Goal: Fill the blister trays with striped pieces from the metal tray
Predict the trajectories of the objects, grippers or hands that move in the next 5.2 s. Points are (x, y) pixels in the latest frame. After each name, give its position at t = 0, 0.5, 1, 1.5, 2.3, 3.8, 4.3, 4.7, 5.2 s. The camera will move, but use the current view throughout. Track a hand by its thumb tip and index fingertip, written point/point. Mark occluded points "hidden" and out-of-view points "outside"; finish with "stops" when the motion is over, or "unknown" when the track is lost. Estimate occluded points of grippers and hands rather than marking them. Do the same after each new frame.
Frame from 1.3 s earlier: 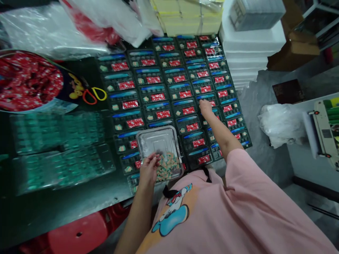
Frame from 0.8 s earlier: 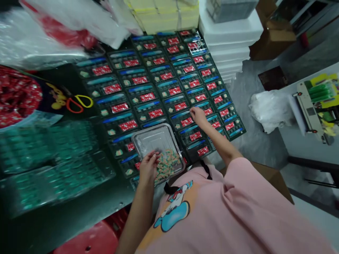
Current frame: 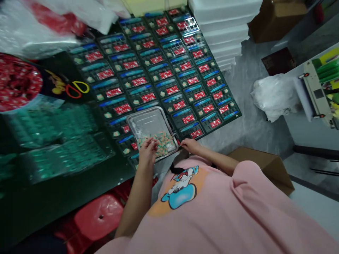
left hand: (155, 141)/(153, 140) (166, 144)/(162, 142) (155, 146)/(153, 143) (150, 148)/(149, 146) (148, 146)/(149, 142) (144, 144)/(145, 142) stops
right hand: (182, 147)/(180, 148) (187, 151)/(185, 152) (181, 151)/(179, 151) (173, 142)/(171, 141) (166, 136)/(166, 135) (159, 135)/(160, 133) (161, 137)/(159, 137) (160, 138)/(158, 136) (161, 138)/(161, 138)

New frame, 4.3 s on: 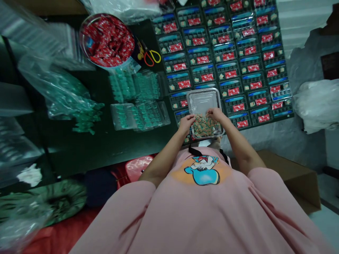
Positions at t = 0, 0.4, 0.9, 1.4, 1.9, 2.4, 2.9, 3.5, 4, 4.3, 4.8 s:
right hand: (209, 116)/(207, 115) (208, 116)/(206, 114) (210, 117)/(208, 116) (209, 117)/(206, 116) (208, 116)/(208, 115) (201, 118)/(199, 118) (207, 116)/(205, 115) (206, 117)/(205, 117) (207, 115)/(205, 115) (204, 111)/(203, 111) (203, 115)/(202, 114)

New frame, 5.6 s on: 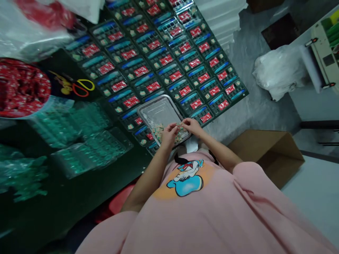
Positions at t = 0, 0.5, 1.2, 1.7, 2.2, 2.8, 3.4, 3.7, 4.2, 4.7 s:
left hand: (178, 127)/(175, 125) (181, 126)/(178, 125) (175, 127)/(173, 126) (153, 137)/(151, 135) (158, 136)/(157, 133) (170, 132)/(170, 130) (169, 132)/(168, 131) (167, 133)/(166, 132) (164, 135)/(163, 134) (164, 135)/(163, 134)
right hand: (182, 125)/(183, 125) (217, 111)/(217, 112) (218, 111)/(217, 110) (188, 125)/(186, 124) (180, 127)/(179, 127) (166, 130)/(171, 129) (164, 131)/(171, 131) (170, 129)/(171, 129) (179, 123)/(179, 122) (178, 128)/(176, 125)

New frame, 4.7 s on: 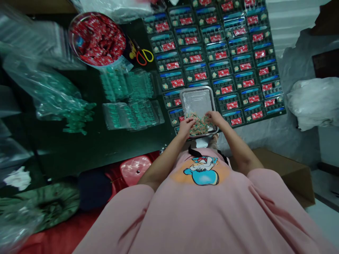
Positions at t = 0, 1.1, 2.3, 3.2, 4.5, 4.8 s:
left hand: (197, 120)/(195, 119) (194, 121)/(193, 120) (201, 118)/(199, 116) (206, 118)/(205, 117) (189, 114)/(188, 112) (189, 116)/(189, 114)
right hand: (208, 119)/(206, 116) (205, 118)/(204, 115) (200, 119)/(200, 115) (226, 125)/(226, 124) (224, 123)/(222, 122) (208, 119)/(208, 118)

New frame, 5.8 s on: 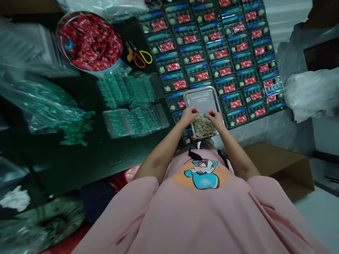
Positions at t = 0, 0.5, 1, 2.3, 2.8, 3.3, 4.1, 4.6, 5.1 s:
left hand: (199, 115)/(197, 113) (204, 114)/(200, 113) (209, 114)/(205, 114) (194, 118)/(191, 117) (201, 116)/(198, 114) (207, 114)/(203, 114) (206, 114)/(203, 112) (204, 112)/(201, 112) (204, 111)/(200, 111)
right hand: (205, 115)/(206, 115) (203, 111)/(204, 112) (208, 109)/(210, 109) (205, 119)/(201, 119) (204, 115)/(204, 114) (205, 116)/(206, 114) (227, 106)/(226, 106) stops

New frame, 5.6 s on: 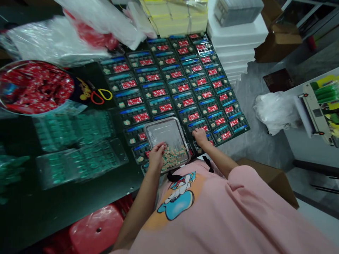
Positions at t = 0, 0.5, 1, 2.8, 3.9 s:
metal tray of striped pieces: (168, 144) (168, 144) (168, 144) (160, 148) (92, 206)
left hand: (165, 145)/(164, 144) (164, 146)/(162, 143) (164, 146)/(162, 144) (142, 153)/(138, 149) (79, 229)/(96, 213)
right hand: (194, 134)/(194, 135) (206, 127)/(205, 126) (216, 124)/(215, 124) (178, 148)/(176, 144) (157, 182)/(156, 179)

